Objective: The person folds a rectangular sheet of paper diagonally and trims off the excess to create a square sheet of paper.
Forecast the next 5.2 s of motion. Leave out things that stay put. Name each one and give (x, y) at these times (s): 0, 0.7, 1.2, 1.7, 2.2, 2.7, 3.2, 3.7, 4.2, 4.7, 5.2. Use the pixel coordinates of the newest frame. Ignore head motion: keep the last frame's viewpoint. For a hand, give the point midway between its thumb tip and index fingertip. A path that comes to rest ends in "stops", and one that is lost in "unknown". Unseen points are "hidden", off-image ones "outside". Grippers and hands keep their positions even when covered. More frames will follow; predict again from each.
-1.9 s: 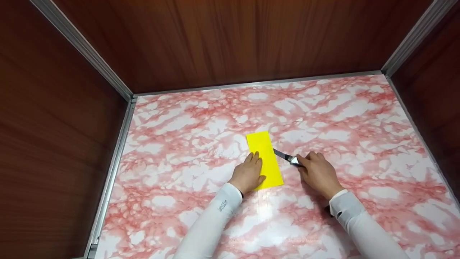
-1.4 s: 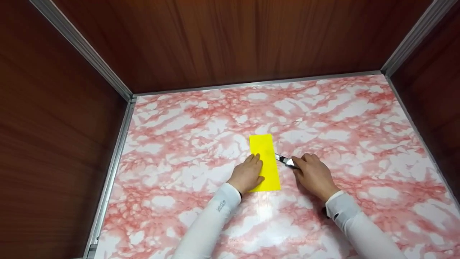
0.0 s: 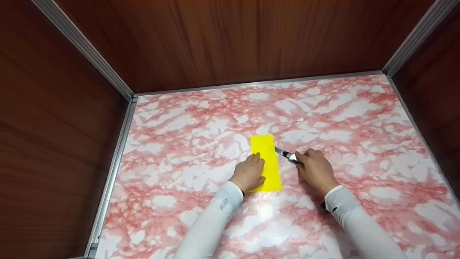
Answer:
black and white utility knife: (294, 158) (293, 159) (289, 156) (293, 154) (291, 154) (285, 150) (287, 148) (296, 144) (330, 141) (346, 147) (346, 149)
large yellow paper sheet: (265, 167) (265, 169) (265, 167) (264, 167) (264, 167) (264, 167) (266, 171) (268, 176) stops
right hand: (300, 156) (297, 157) (294, 154) (298, 153) (296, 152) (289, 148) (291, 146) (301, 142) (334, 140) (351, 147) (350, 144)

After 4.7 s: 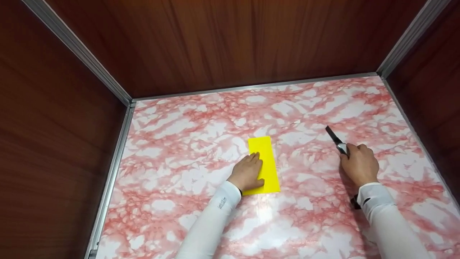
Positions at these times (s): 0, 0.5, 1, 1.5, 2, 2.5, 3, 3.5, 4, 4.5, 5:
narrow yellow paper strip: (265, 164) (265, 164) (265, 164) (265, 164) (262, 161) (264, 159) (294, 159) (306, 158) stops
right hand: (348, 147) (346, 144) (271, 169) (265, 173) (263, 173) (259, 174) (286, 170) (297, 169) (276, 165) (272, 160) (270, 157)

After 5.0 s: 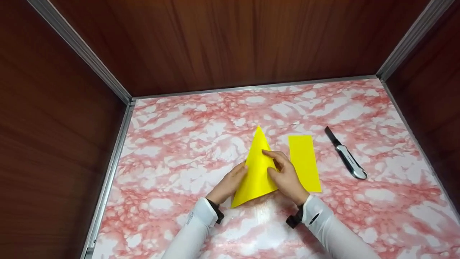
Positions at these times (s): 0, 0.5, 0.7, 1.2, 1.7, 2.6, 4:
large yellow paper sheet: (256, 173) (260, 171) (264, 169) (261, 161) stops
left hand: (252, 162) (260, 169) (254, 168) (235, 157) (235, 158) (235, 158) (254, 177)
right hand: (269, 157) (276, 156) (282, 153) (287, 156) (284, 159) (284, 160) (272, 155)

